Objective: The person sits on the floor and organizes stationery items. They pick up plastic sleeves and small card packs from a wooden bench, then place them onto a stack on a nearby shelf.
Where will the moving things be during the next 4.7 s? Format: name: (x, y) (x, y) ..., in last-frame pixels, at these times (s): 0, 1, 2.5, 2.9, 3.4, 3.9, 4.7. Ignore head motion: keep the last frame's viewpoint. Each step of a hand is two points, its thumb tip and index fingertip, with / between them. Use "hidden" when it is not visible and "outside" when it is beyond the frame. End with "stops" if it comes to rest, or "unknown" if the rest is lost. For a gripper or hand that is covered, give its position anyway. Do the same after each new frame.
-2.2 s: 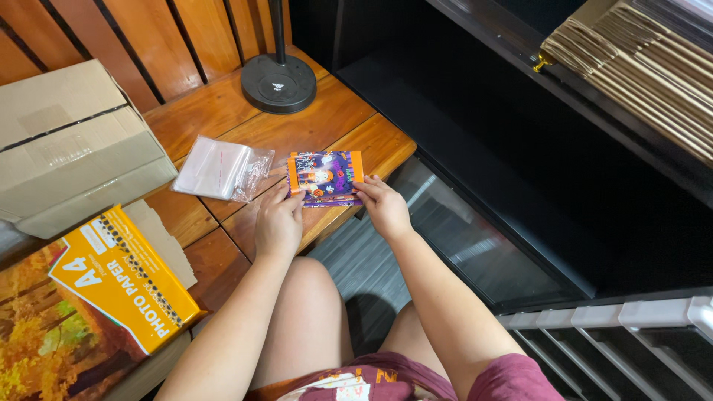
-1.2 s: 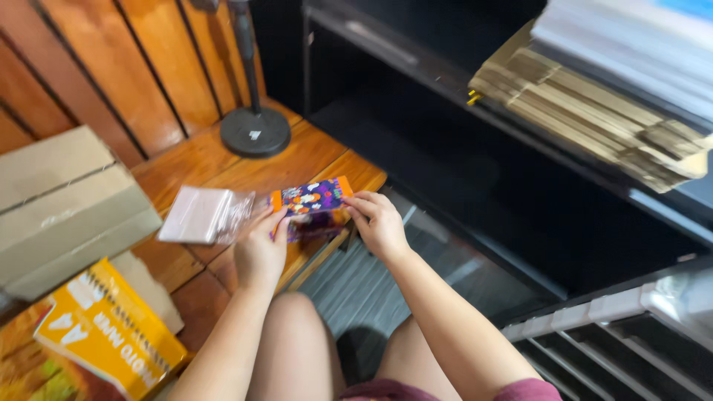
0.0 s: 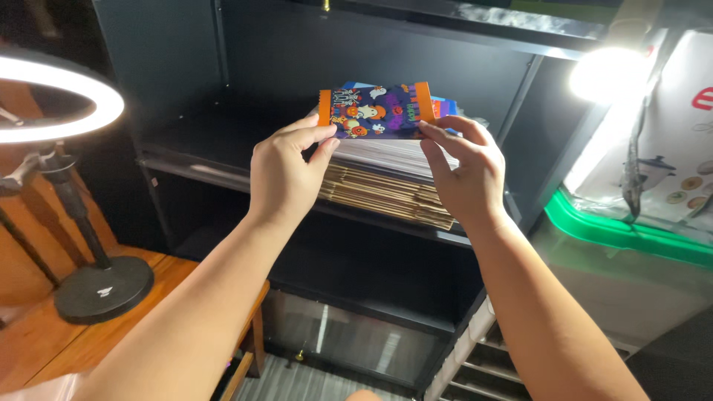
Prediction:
purple ghost card pack with orange ends: (375, 111) (401, 95) (403, 118) (403, 118) hidden hidden hidden
purple ghost card pack with orange ends: (175, 361) (175, 361) (175, 361) (175, 361) (175, 361) (175, 361) (155, 371)
left hand: (334, 141)/(333, 130) (360, 104)/(368, 96) (265, 282)/(261, 267) (153, 386)/(144, 377) outside/(139, 395) outside/(138, 387) outside/(147, 393)
right hand: (424, 140)/(421, 125) (431, 124)/(432, 113) (330, 228)/(325, 220) (263, 289)/(260, 286) (215, 363)/(211, 347) (207, 377)/(208, 341) (210, 374)/(212, 354)

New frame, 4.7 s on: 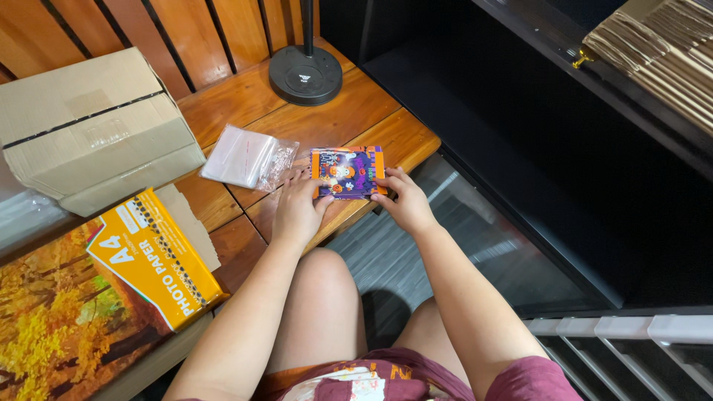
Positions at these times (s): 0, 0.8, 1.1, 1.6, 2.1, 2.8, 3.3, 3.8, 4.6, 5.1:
purple ghost card pack with orange ends: (348, 173) (346, 169) (347, 169) (347, 170) (348, 170) (348, 170) (347, 170) (347, 169) (419, 86) outside
left hand: (334, 199)/(323, 182) (327, 192)/(327, 178) (327, 192)/(326, 177) (325, 193)/(326, 180) (324, 194)/(326, 182) (325, 195)/(326, 181) (325, 195)/(326, 181) (324, 192)/(325, 181) (357, 123)/(364, 105) outside
right hand: (372, 196)/(378, 181) (376, 188)/(375, 178) (377, 189)/(376, 181) (379, 190)/(378, 181) (378, 190)/(379, 182) (378, 191)/(379, 183) (378, 191)/(379, 183) (379, 186)/(379, 181) (464, 117)/(463, 107) outside

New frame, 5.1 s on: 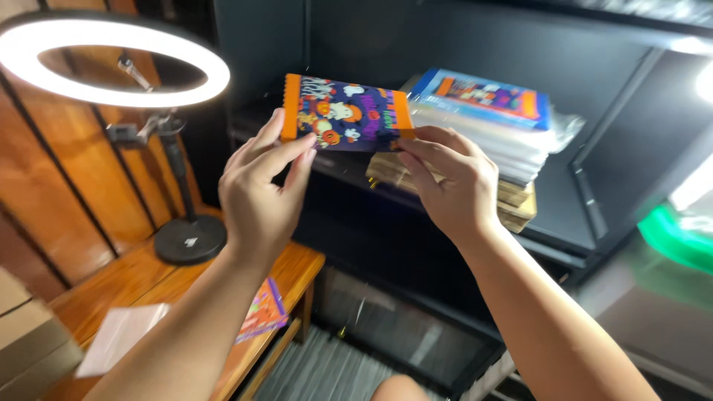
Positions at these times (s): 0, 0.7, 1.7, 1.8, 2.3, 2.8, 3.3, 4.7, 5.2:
purple ghost card pack with orange ends: (346, 115) (484, 87) (498, 99) (498, 100) (495, 105) stops
orange Halloween card pack with purple ends: (256, 309) (256, 309) (256, 309) (256, 309) (256, 309) (256, 309) (256, 309) (256, 309) (239, 315)
left hand: (310, 149)/(314, 138) (432, 114)/(435, 103) (454, 105)/(461, 102) (454, 106)/(460, 105) (439, 106)/(441, 85) (310, 246)/(303, 229) (204, 350)/(198, 342) (222, 346)/(215, 341) (223, 345)/(217, 335)
right hand: (403, 154)/(402, 142) (519, 118)/(521, 112) (528, 122)/(528, 115) (528, 121)/(528, 116) (531, 121)/(536, 112) (397, 227)/(397, 221) (304, 291)/(304, 288) (269, 327)/(267, 319) (271, 322)/(269, 315)

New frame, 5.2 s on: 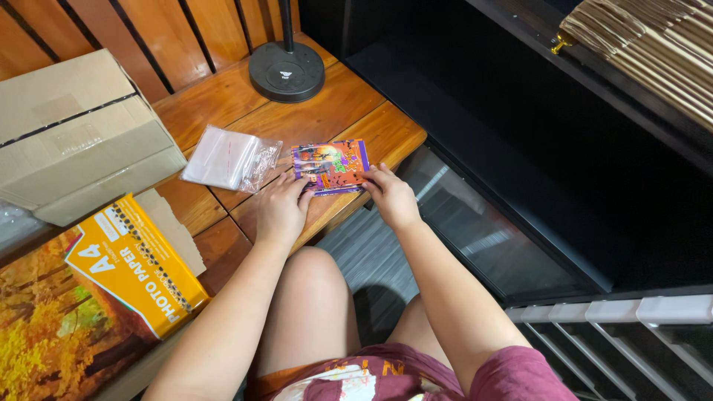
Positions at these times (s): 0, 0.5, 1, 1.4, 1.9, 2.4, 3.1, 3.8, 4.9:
orange Halloween card pack with purple ends: (331, 165) (330, 164) (330, 165) (330, 164) (331, 165) (331, 164) (346, 137) outside outside
left hand: (313, 190)/(308, 178) (310, 190)/(312, 180) (311, 190)/(312, 179) (312, 190)/(311, 179) (311, 190)/(310, 179) (309, 190)/(309, 179) (316, 170)/(316, 155) outside outside
right hand: (363, 183)/(361, 175) (365, 181)/(363, 171) (366, 181)/(361, 170) (366, 181)/(363, 172) (366, 183)/(362, 173) (364, 181)/(362, 173) (386, 155)/(385, 145) (656, 11)/outside outside

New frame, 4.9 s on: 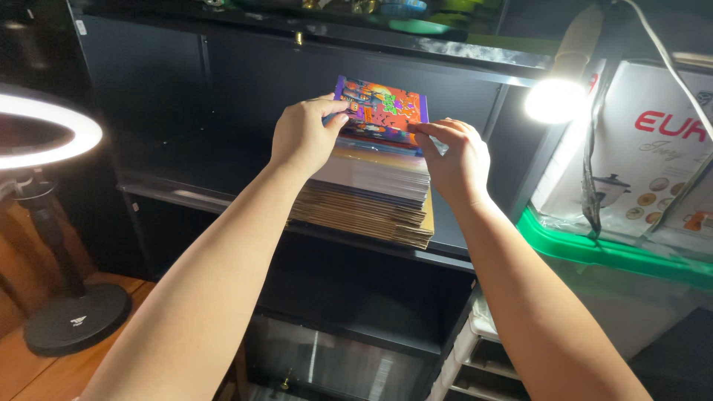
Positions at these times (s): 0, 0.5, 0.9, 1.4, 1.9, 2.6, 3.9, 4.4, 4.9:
orange Halloween card pack with purple ends: (381, 110) (382, 121) (381, 126) (375, 130) stops
left hand: (340, 116)/(346, 106) (342, 126)/(347, 120) (343, 131)/(348, 126) (328, 130)/(326, 106) (216, 304)/(209, 282) outside outside outside outside
right hand: (414, 136)/(418, 127) (414, 142)/(415, 135) (415, 143)/(415, 139) (416, 138)/(420, 127) (309, 243)/(305, 239) (201, 379)/(200, 368) (192, 394)/(188, 385) (191, 392)/(186, 382) (195, 389)/(189, 379)

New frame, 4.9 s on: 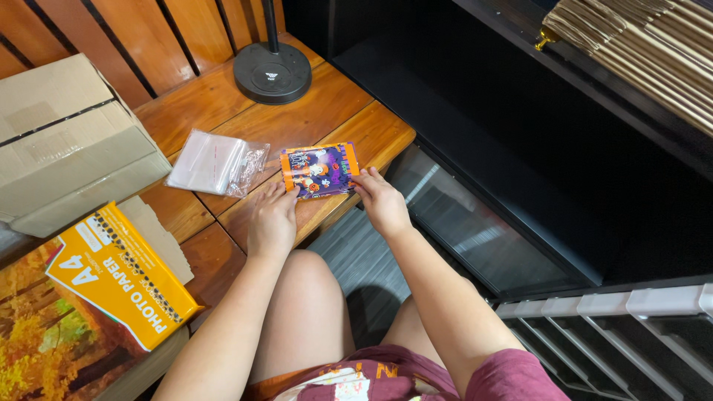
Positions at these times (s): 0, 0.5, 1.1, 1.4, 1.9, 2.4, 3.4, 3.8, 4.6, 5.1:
purple ghost card pack with orange ends: (320, 170) (320, 171) (320, 171) (319, 171) (319, 169) (322, 164) outside outside outside outside
left hand: (294, 200)/(300, 189) (293, 200)/(299, 190) (294, 199)/(299, 189) (295, 199)/(298, 188) (294, 198)/(295, 186) (296, 190)/(296, 178) outside outside outside outside
right hand: (355, 188)/(352, 177) (355, 187)/(352, 177) (356, 187)/(353, 177) (356, 187)/(353, 177) (354, 181)/(350, 177) (360, 171)/(356, 165) outside outside outside outside

